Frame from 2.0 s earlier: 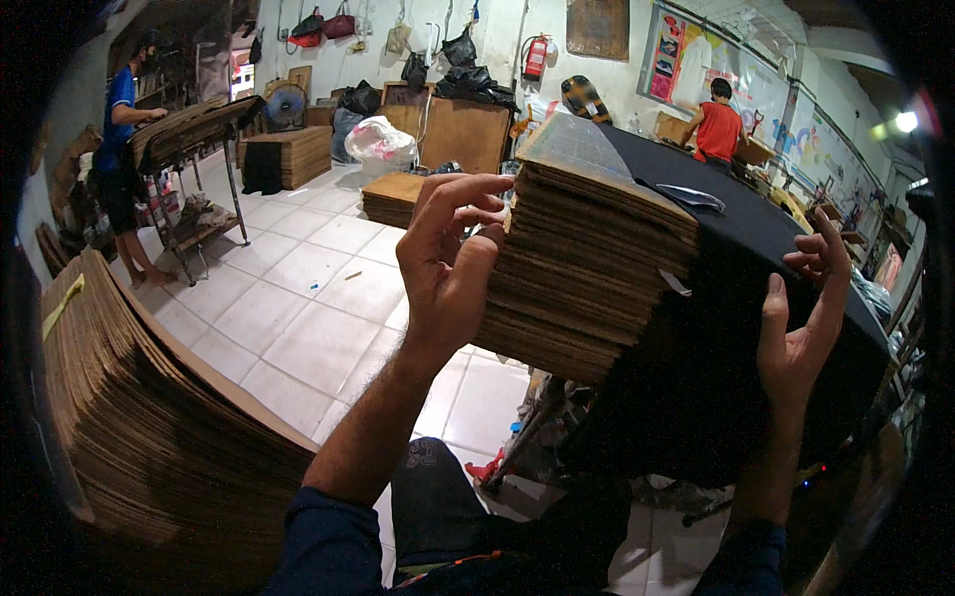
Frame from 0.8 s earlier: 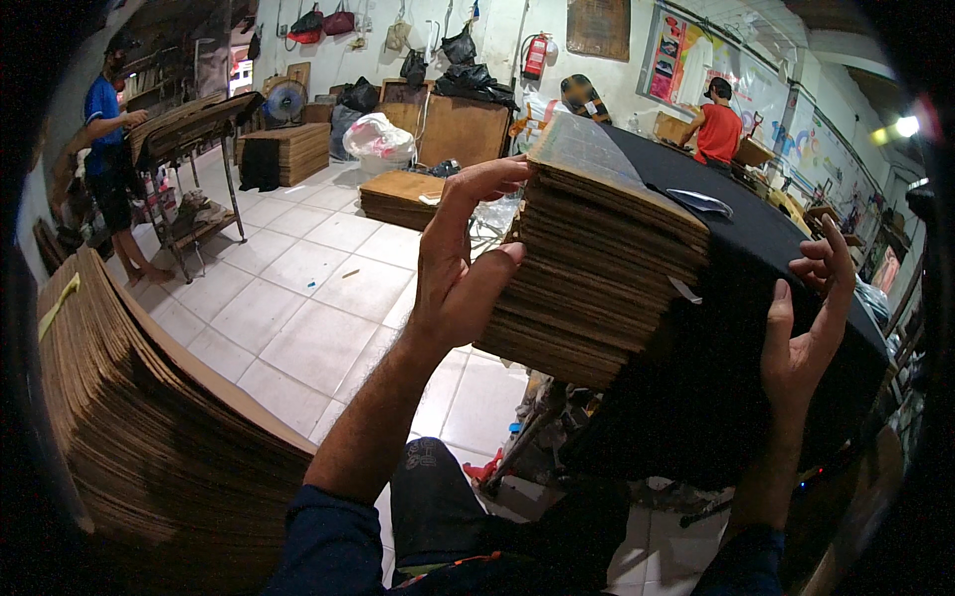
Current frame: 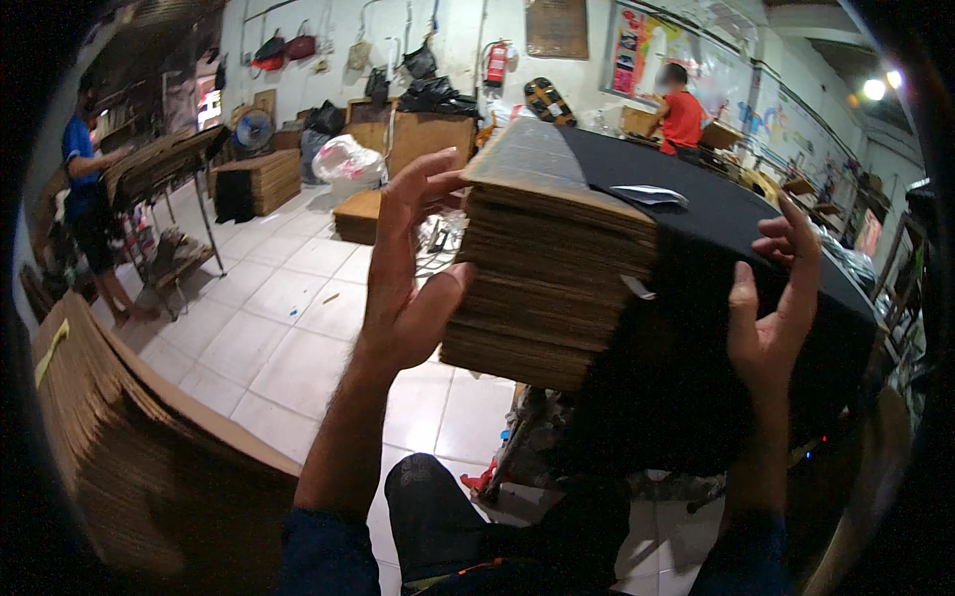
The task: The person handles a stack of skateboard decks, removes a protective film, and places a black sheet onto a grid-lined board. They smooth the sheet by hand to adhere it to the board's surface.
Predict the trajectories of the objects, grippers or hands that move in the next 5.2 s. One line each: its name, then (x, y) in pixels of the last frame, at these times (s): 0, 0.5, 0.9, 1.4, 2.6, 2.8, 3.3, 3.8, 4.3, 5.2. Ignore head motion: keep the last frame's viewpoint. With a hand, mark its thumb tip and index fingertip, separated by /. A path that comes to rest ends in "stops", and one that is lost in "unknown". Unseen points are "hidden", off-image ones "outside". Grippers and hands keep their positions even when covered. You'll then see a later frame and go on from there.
small white paper slip: (649, 195) (649, 195) (663, 233) (654, 155) (621, 284) (623, 242) (608, 300) (619, 245) (624, 234) (634, 214)
left hand: (459, 276)/(457, 172) (474, 223)/(490, 162) (484, 226)/(506, 177) (487, 192)/(512, 173) (516, 287)/(520, 274) (512, 306)/(504, 304) (576, 343)/(559, 357) (575, 294)/(561, 302) (652, 300)/(584, 236) (653, 269)/(611, 219)
right hand: (749, 268)/(780, 193) (683, 196)/(667, 149) (684, 258)/(664, 218) (675, 179)/(665, 143) (677, 342)/(610, 266) (672, 248)/(636, 198) (601, 292)/(583, 281) (576, 270)/(563, 243) (670, 253)/(647, 209) (781, 288)/(787, 270)

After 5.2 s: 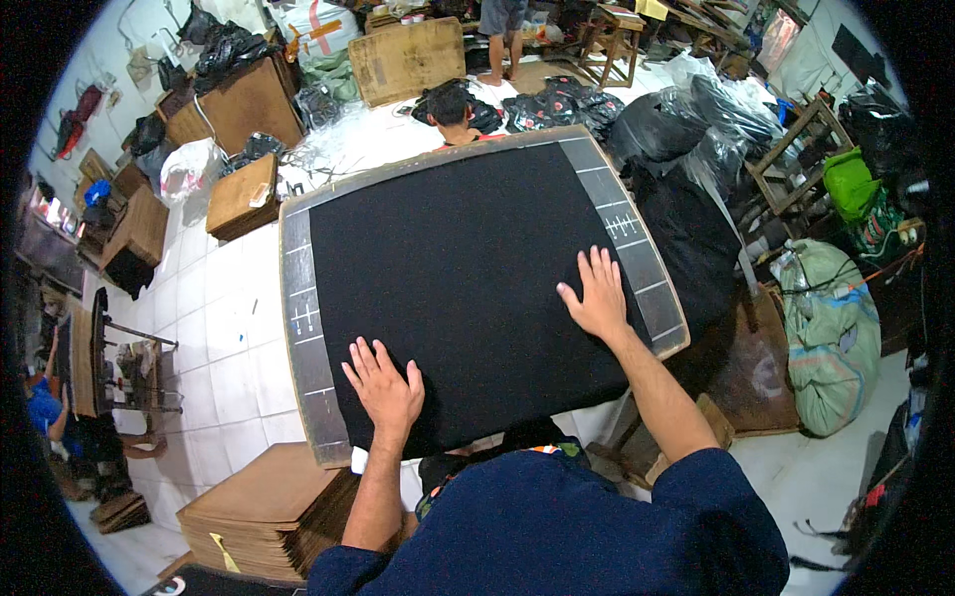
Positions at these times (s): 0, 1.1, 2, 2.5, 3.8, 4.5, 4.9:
grid-lined board with brown back: (273, 486) (273, 486) (273, 486) (273, 486) (182, 417) (203, 465) (272, 299)
left hand: (412, 361)/(375, 334) (470, 381)/(428, 364) (481, 358)/(440, 339) (438, 550)/(438, 547) (347, 538)/(343, 527) (315, 470)/(321, 447) (317, 484)/(310, 445)
right hand: (560, 289)/(580, 253) (354, 287)/(326, 274) (452, 184)/(449, 156) (302, 453)/(288, 448) (206, 378)/(205, 364) (458, 548)/(416, 554) (548, 313)/(533, 276)

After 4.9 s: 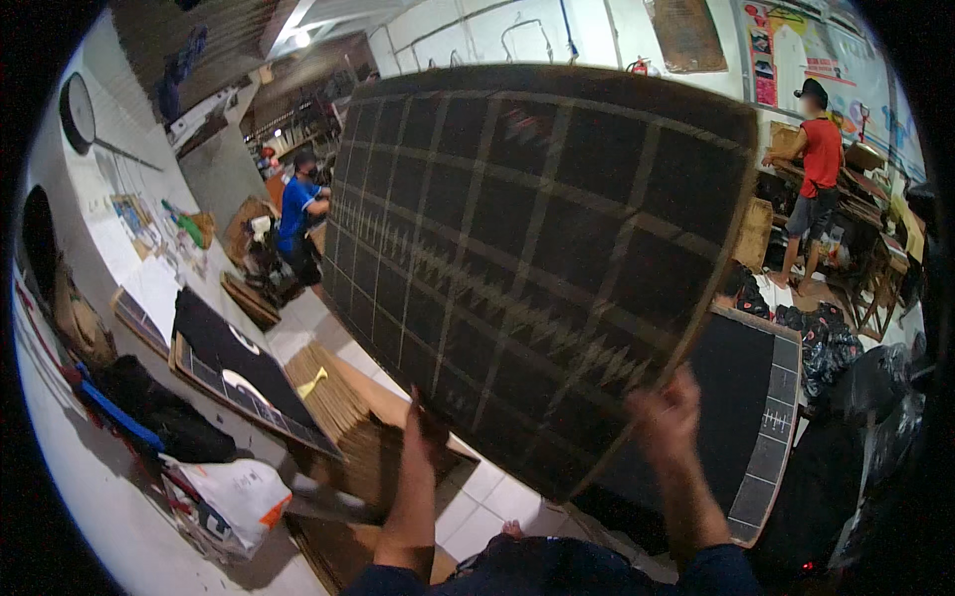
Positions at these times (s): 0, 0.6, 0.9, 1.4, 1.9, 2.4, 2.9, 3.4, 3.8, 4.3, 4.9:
grid-lined board with brown back: (500, 276) (607, 365) (617, 378) (622, 387) (618, 394) (621, 397) (631, 397) (635, 378) stops
left hand: (411, 385)/(433, 377) (373, 355)/(383, 356) (429, 340)/(422, 350) (443, 336)/(437, 345) (444, 357)/(442, 347) (457, 356)/(448, 346) (463, 355)/(453, 346) (510, 400)/(514, 373) (602, 482)/(624, 448) (644, 490)/(649, 471) (732, 590)/(755, 552)
right hand: (626, 406)/(638, 377) (777, 423)/(784, 396) (774, 430)/(777, 418) (776, 438)/(786, 435) (771, 437)/(787, 431) (667, 439)/(695, 414) (603, 459)/(636, 436) outside (669, 595)/outside outside (742, 591)/(750, 577)

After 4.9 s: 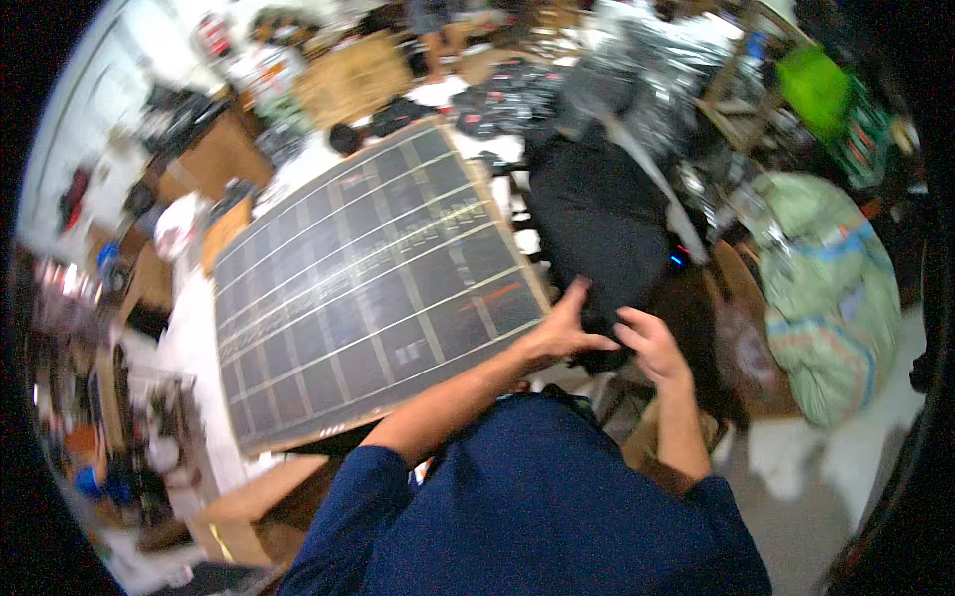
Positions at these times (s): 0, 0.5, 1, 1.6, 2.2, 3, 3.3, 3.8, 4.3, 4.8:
black fabric shirt panel: (600, 231) (639, 189) (542, 219) (468, 343) (452, 356) (476, 354) (485, 339) (424, 402) (295, 248) (328, 248)
left hand: (610, 336)/(593, 294) (622, 318)/(599, 249) (469, 348)/(454, 327) (369, 435)/(380, 431) (354, 445)/(362, 450) (391, 456)/(393, 456) (397, 443)/(399, 442) (227, 420)/(224, 409) (49, 348)/(39, 337) (117, 265)/(118, 256)
right hand: (620, 327)/(616, 311) (728, 187)/(709, 172) (478, 242)/(477, 194) (390, 438)/(387, 431) (368, 457)/(372, 447) (409, 450)/(412, 446) (419, 434)/(422, 433) (447, 469)/(434, 442) unknown

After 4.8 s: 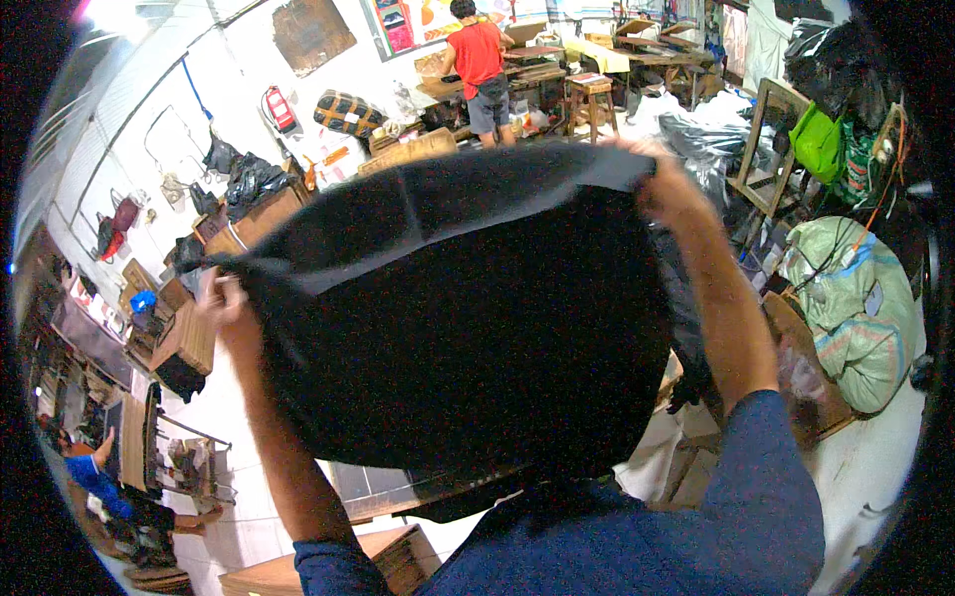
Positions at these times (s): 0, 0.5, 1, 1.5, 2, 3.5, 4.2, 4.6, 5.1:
black fabric shirt panel: (463, 313) (519, 379) (514, 372) (520, 372) (489, 299) (451, 307) (458, 335) (461, 345) (465, 354)
left hand: (231, 279)/(228, 271) (396, 417)/(395, 410) (382, 412)/(383, 413) (383, 403)/(385, 415) (224, 314)/(233, 321) (337, 370)/(347, 375) (345, 438)/(352, 444) (348, 456)/(356, 461) (346, 468)/(355, 472)
right hand: (618, 158)/(602, 154) (618, 344)/(625, 342) (664, 342)/(664, 345) (657, 337)/(660, 340) (644, 134)/(638, 139) (585, 270)/(587, 276) (620, 329)/(619, 332) (628, 343)/(628, 347) (630, 356)/(630, 360)

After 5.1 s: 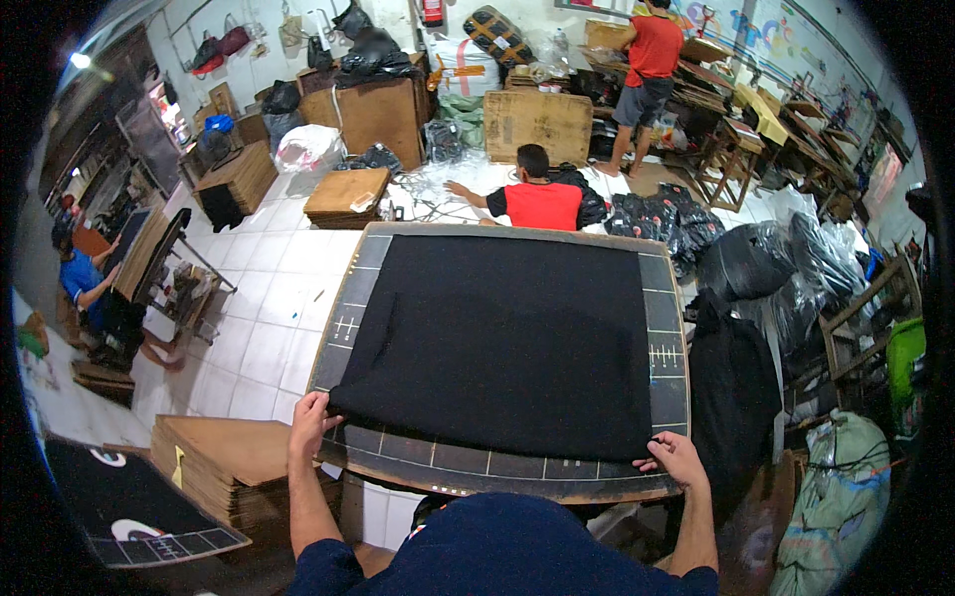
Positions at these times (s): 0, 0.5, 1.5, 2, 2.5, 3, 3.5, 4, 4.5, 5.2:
left hand: (323, 393)/(330, 401) (319, 390)/(323, 400) (329, 405)/(322, 416) (315, 404)/(311, 400) (318, 410)/(315, 405) (336, 330)/(325, 336) (392, 246)/(384, 240) (386, 410)/(395, 382) (342, 413)/(345, 409) (330, 419)/(334, 415)
right hand: (648, 443)/(645, 445) (643, 444)/(639, 445) (646, 458)/(646, 457) (643, 464)/(643, 458) (639, 468)/(638, 463) (675, 389)/(673, 395) (637, 330)/(638, 320) (623, 486)/(621, 463) (634, 461)/(625, 453) (631, 468)/(625, 462)

